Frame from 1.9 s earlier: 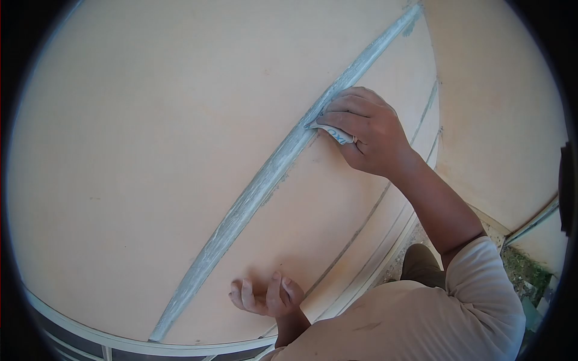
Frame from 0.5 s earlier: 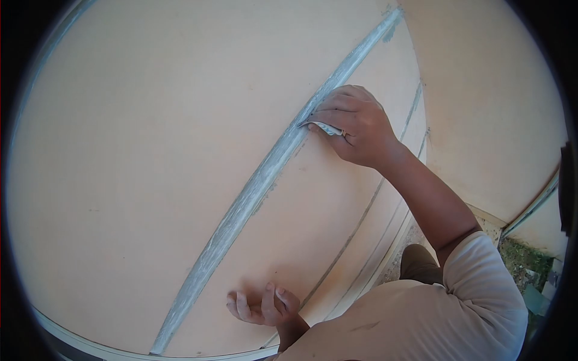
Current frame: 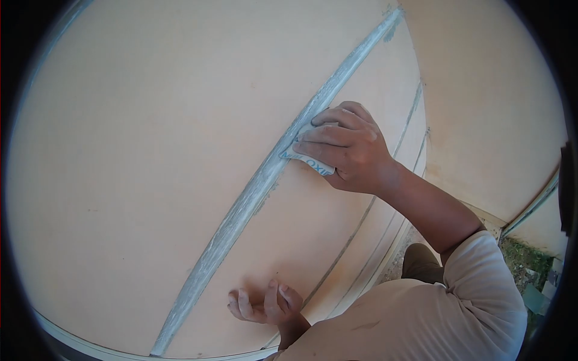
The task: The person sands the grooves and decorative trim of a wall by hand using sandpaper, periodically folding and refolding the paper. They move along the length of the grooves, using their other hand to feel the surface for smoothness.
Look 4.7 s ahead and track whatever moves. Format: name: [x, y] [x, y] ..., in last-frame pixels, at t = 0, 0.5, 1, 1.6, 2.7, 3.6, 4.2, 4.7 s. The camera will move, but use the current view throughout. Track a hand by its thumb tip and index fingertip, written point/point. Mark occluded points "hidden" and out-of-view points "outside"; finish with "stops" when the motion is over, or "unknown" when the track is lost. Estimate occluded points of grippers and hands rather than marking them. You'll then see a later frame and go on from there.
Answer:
folded sandpaper with blue lettering: [309, 153] [302, 164] [331, 119] [330, 99] [447, 181] [346, 97] [376, 50] [384, 65]
left hand: [275, 288]/[269, 283] [279, 293]/[271, 287] [277, 294]/[269, 285] [276, 298]/[268, 290] [274, 295]/[265, 287] [264, 293]/[253, 288] [296, 261]/[270, 266] [288, 248]/[259, 258]
right hand: [308, 155]/[301, 147] [298, 163]/[290, 158] [326, 115]/[319, 108] [330, 115]/[322, 98] [457, 174]/[450, 172] [360, 106]/[342, 94] [375, 61]/[370, 51] [388, 81]/[379, 67]

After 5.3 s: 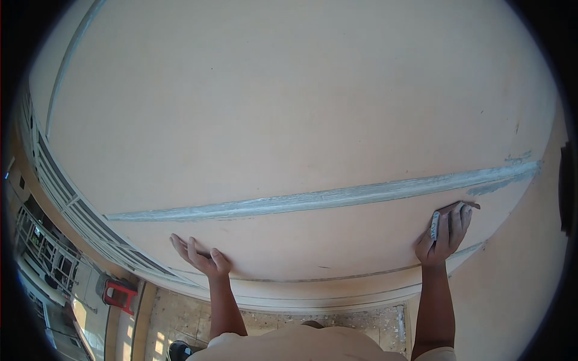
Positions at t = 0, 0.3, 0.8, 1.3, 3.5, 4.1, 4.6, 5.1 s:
folded sandpaper with blue lettering: [446, 218] [445, 217] [445, 217] [447, 219] hidden [457, 212] [438, 309] [341, 290]

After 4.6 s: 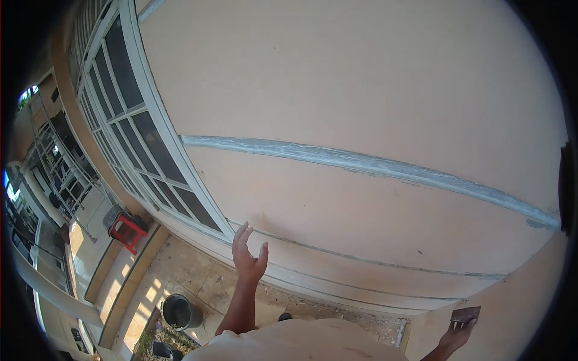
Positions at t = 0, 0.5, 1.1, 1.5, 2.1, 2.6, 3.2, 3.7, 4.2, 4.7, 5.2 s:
folded sandpaper with blue lettering: [465, 317] [450, 267] [414, 184] [418, 183] [419, 183] [391, 177] [390, 176] [447, 189] [449, 185] [441, 188] [454, 192]
left hand: [265, 243]/[251, 228] [259, 236]/[254, 222] [250, 257]/[249, 250] [268, 267]/[269, 261] [316, 211]/[312, 201] [321, 211]/[312, 199] [320, 212]/[312, 198] [318, 214]/[312, 199] [319, 212]/[314, 200] [317, 209]/[312, 196] [316, 208]/[312, 196]
right hand: [477, 317]/[477, 310] [442, 270]/[448, 267] [412, 198]/[406, 176] [407, 199]/[409, 179] [410, 198]/[409, 179] [383, 193]/[386, 180] [387, 196]/[388, 175] [434, 205]/[439, 182] [431, 203]/[439, 184] [431, 203]/[444, 188] [453, 203]/[462, 195]

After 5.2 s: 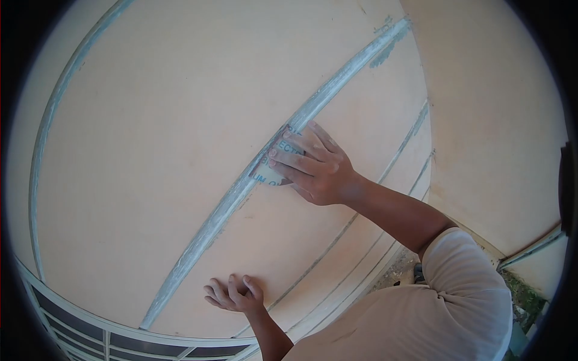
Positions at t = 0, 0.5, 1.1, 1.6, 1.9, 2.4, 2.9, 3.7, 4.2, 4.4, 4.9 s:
folded sandpaper with blue lettering: [277, 158] [270, 167] [397, 76] [386, 46] [384, 46] [379, 44] [367, 52] [399, 30] [397, 29] [392, 36] [404, 27]
right hand: [288, 163]/[283, 150] [280, 181]/[273, 167] [403, 72]/[394, 69] [391, 58]/[387, 49] [381, 58]/[380, 48] [378, 53]/[379, 51] [369, 66]/[369, 60] [400, 35]/[399, 32] [394, 44]/[391, 35] [395, 47]/[392, 38] [397, 37]/[396, 35]

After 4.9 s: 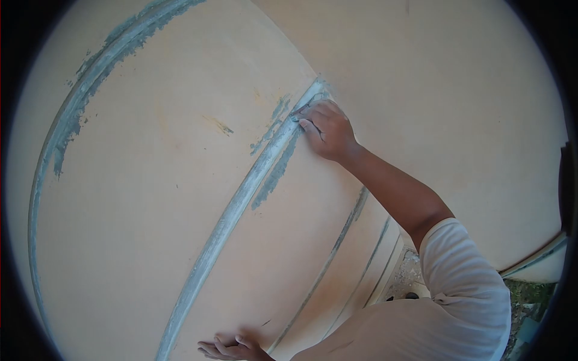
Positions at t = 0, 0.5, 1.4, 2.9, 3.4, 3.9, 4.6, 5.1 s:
folded sandpaper with blue lettering: [308, 107] [313, 95] [294, 130] [247, 193] [207, 258] [175, 327] [166, 350] [179, 332]
right hand: [298, 130]/[297, 125] [309, 114]/[305, 111] [297, 153]/[285, 142] [259, 216]/[242, 207] [216, 272]/[206, 258] [184, 336]/[177, 322] [180, 359]/[167, 351] [200, 346]/[172, 335]

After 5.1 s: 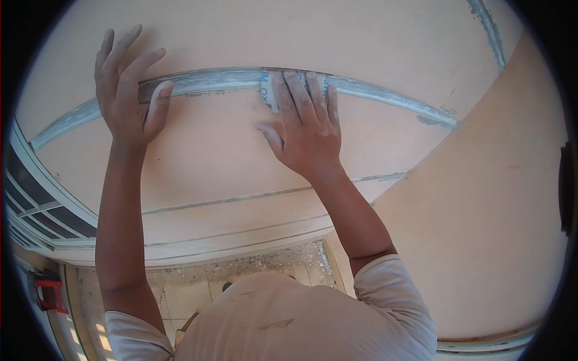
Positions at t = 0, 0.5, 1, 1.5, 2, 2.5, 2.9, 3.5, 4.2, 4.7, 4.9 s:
folded sandpaper with blue lettering: [293, 89] [351, 95] [327, 92] [329, 91] [323, 94] [328, 94] [323, 89] [340, 94] [357, 96] [315, 94] [301, 93]
left hand: [171, 77]/[161, 47] [190, 82]/[178, 49] [186, 81]/[178, 45] [190, 84]/[180, 50] [188, 82]/[174, 48] [190, 83]/[177, 50] [186, 81]/[177, 52] stops
right hand: [265, 124]/[282, 81] [299, 113]/[340, 83] [291, 131]/[314, 86] [300, 126]/[315, 90] [314, 118]/[314, 109] [310, 118]/[318, 87] [299, 115]/[316, 86] [281, 123]/[325, 82] [293, 128]/[339, 87] [270, 129]/[320, 82] [248, 138]/[297, 81]

